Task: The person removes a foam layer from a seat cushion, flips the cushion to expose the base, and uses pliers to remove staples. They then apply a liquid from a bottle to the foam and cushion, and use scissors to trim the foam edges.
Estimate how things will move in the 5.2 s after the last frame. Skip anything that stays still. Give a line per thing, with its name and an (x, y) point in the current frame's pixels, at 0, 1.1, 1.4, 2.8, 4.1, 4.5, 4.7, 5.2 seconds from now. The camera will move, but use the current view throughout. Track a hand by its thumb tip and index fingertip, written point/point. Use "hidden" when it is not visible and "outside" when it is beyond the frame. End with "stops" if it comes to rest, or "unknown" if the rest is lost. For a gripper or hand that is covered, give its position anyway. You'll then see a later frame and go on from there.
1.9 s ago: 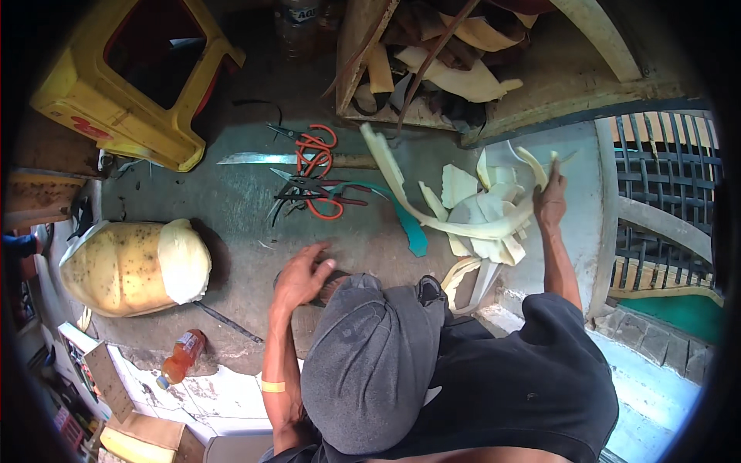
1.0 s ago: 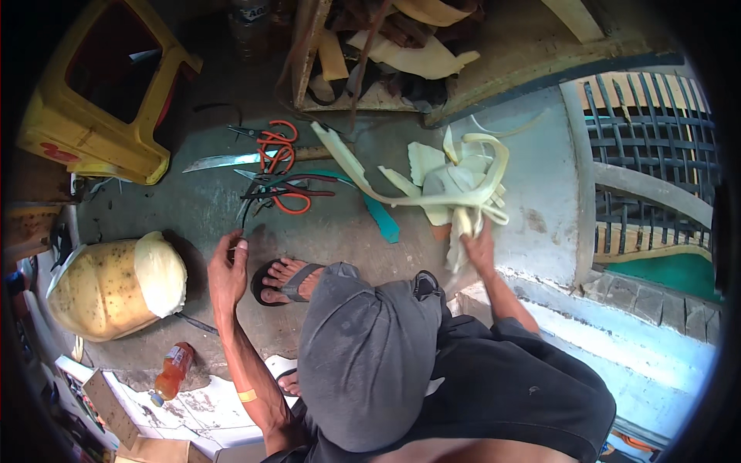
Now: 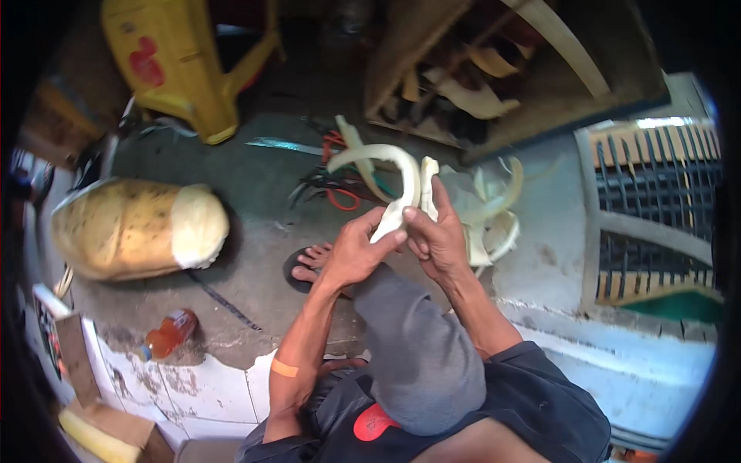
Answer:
short ragged foam strip: (403, 162) (213, 206) (215, 201) (515, 176) (495, 197) stops
small foam scrap: (428, 188) (227, 176) (231, 170) (494, 191) (537, 179) (511, 221) (520, 206) hidden
left hand: (401, 239)/(398, 215) (217, 262)/(207, 261) (219, 256)/(209, 254) (277, 237)/(273, 225) (272, 244)/(268, 226) stops
right hand: (410, 211)/(425, 176) (213, 197)/(214, 157) (215, 189)/(219, 150) (486, 200)/(498, 184) (526, 191)/(542, 177) (502, 238)/(514, 215) (511, 222)/(525, 200) (462, 231)/(489, 218)

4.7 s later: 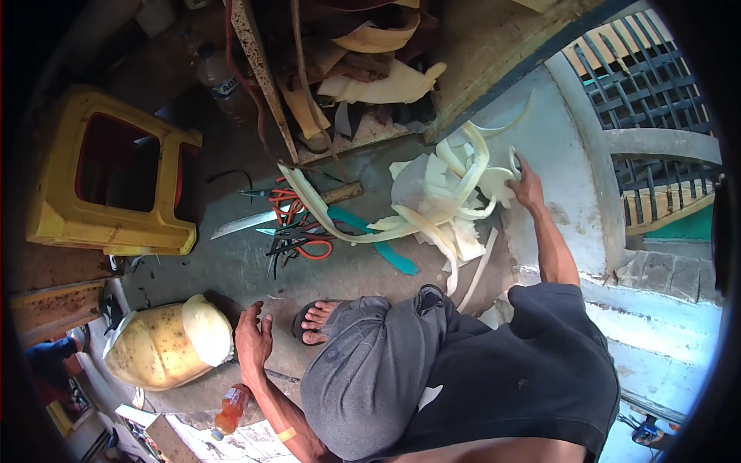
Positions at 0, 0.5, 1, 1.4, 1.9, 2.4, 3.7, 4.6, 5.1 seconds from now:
long curved foam strip: (377, 237) (377, 237) (508, 175) (495, 166) stops
small foam scrap: (514, 162) hidden hidden hidden hidden hidden (198, 287) (195, 286) (292, 241)
flat foam piece with jagged edge: hidden hidden (483, 203) (483, 203) (468, 199) (470, 244) (215, 332) (216, 330) (175, 293)
crumpled thin foam sheet: (464, 240) (463, 239) (559, 97) (531, 132) stops
left hand: (267, 317)/(259, 303) (270, 320)/(261, 305) (269, 316)/(261, 302) (267, 321)/(258, 307) (267, 318)/(258, 304) (268, 317)/(260, 303) (230, 341)/(237, 340) (231, 343)/(238, 345) (307, 315)/(308, 313)
right hand: (510, 183)/(517, 152) (459, 214)/(484, 186) (555, 118)/(573, 98) (483, 200)/(504, 179) (467, 202)/(492, 179) (511, 194)/(516, 171) (210, 303)/(197, 277) (207, 303)/(195, 277) (413, 210)/(410, 180)

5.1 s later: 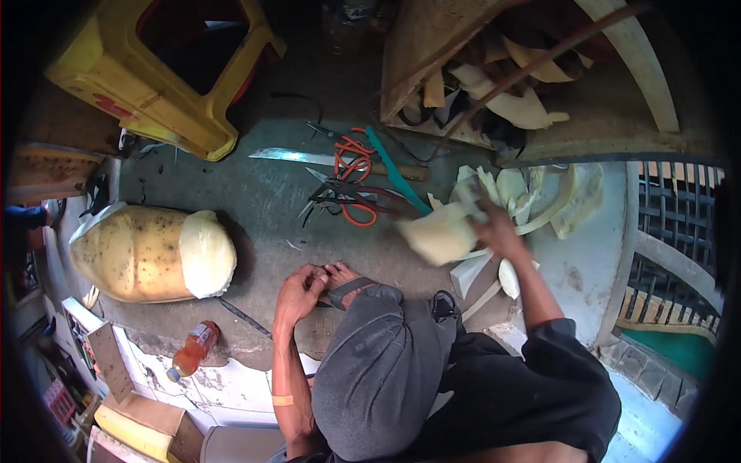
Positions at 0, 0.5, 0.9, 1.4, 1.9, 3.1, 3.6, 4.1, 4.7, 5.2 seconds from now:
small foam scrap: (337, 195) (445, 197) (570, 179) hidden hidden (254, 223) (253, 224) (251, 223) (242, 234) (262, 250)
thin grey-white foam strip: (482, 300) (482, 300) (482, 300) (477, 302) (492, 238) (230, 236) (229, 239) (229, 239) (189, 242) (190, 259)
left hand: (320, 277)/(320, 275) (282, 268)/(279, 264) (285, 260)/(283, 254) (288, 255)/(286, 249) (299, 254)/(297, 246) (229, 278)/(220, 271) (230, 278)/(221, 272) (236, 280)/(224, 266) (206, 303)/(196, 302) (210, 310)/(194, 308)
right hand: (469, 218)/(475, 190) (441, 213)/(452, 181) (545, 192)/(569, 184) (488, 290)/(508, 291) (491, 226)/(507, 217) (225, 221)/(237, 195) (225, 224)/(239, 194) (223, 224)/(235, 197) (215, 223)/(222, 211) (245, 251)/(248, 244)

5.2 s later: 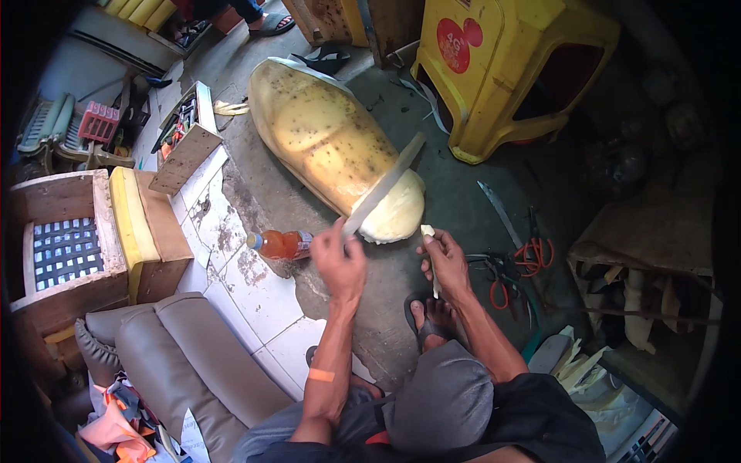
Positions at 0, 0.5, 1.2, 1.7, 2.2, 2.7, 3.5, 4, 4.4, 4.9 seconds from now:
small foam scrap: (431, 249) (386, 220) (335, 236) (334, 262) (422, 196) (439, 200) (427, 194) (431, 186) (472, 192) (489, 214)
thin grey-white foam strip: (379, 193) (366, 209) (366, 209) (366, 209) (366, 209) (366, 209) (366, 209) (407, 157) (442, 190) (452, 183)
plastic bottle of amber glue: (280, 244) (280, 233) (322, 262) (319, 255) (273, 246) (225, 260) (212, 269) stops
left hand: (344, 240)/(334, 223) (302, 233)/(275, 224) (335, 261)/(316, 256) (331, 256)/(313, 251) (282, 247)/(267, 242) (232, 252)/(216, 261) (286, 251)/(274, 247) (411, 239)/(397, 235) (460, 227)/(446, 221) (456, 227)/(443, 212)
right hand: (424, 237)/(422, 233) (388, 225)/(383, 220) (349, 240)/(344, 227) (345, 272)/(337, 261) (418, 192)/(414, 192) (436, 195)/(434, 192) (426, 192)/(422, 190) (431, 179)/(427, 175) (478, 181)/(474, 179) (496, 202)/(488, 202)

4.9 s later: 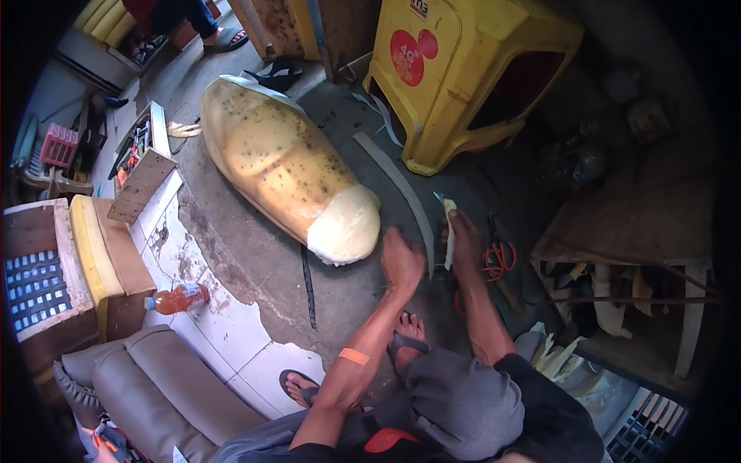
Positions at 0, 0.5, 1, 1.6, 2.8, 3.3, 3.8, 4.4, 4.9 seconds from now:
small foam scrap: (449, 226) (457, 224) (368, 216) (340, 236) (365, 185) (345, 204) (346, 235) (351, 235) (403, 235)
thin grey-white foam strip: (410, 197) (404, 211) (330, 246) (327, 249) (348, 213) (348, 211) (353, 212) (355, 214) (338, 225)
left hand: (417, 240)/(402, 226) (407, 231)/(397, 219) (321, 268)/(319, 258) (322, 265)/(321, 257) (338, 248)/(330, 246) (333, 251)/(326, 250) (334, 249)/(328, 250) (335, 248)/(327, 248) (205, 286)/(182, 308)
right hand: (456, 213)/(448, 213) (461, 206)/(454, 204) (372, 218)/(372, 209) (353, 240)/(347, 229) (365, 197)/(363, 188) (349, 211)/(345, 207) (354, 242)/(348, 233) (354, 243)/(348, 234) (409, 241)/(406, 229)

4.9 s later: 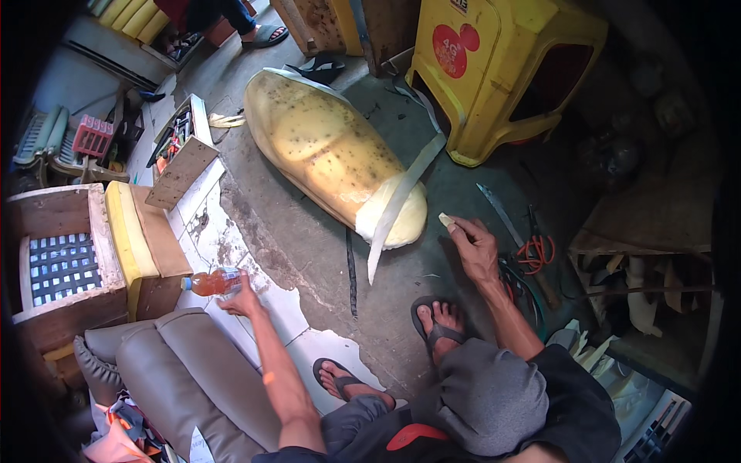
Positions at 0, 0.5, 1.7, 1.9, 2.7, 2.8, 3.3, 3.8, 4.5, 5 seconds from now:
small foam scrap: (447, 221) (394, 226) (396, 196) (385, 219) (377, 244) (375, 246) (389, 212) (391, 229) (395, 253) hidden
plastic bottle of amber glue: (215, 281) (258, 258) (350, 302) (347, 304) (355, 293) (354, 292) (345, 296) (336, 302) (345, 303) (199, 282)
left hand: (243, 273)/(218, 295) (273, 257)/(261, 250) (375, 294)/(378, 261) (373, 295)/(377, 263) (372, 282)/(375, 256) (370, 281)/(372, 255) (364, 286)/(365, 257) (363, 291)/(365, 263) (362, 297)/(360, 266) (207, 266)/(200, 270)
right hand: (452, 227)/(449, 216) (406, 234)/(402, 221) (403, 197)/(399, 191) (392, 226)/(388, 217) (389, 254)/(384, 243) (388, 252)/(383, 242) (403, 212)/(398, 204) (386, 207)/(390, 206) (415, 260)/(409, 251) (575, 263)/(581, 239)

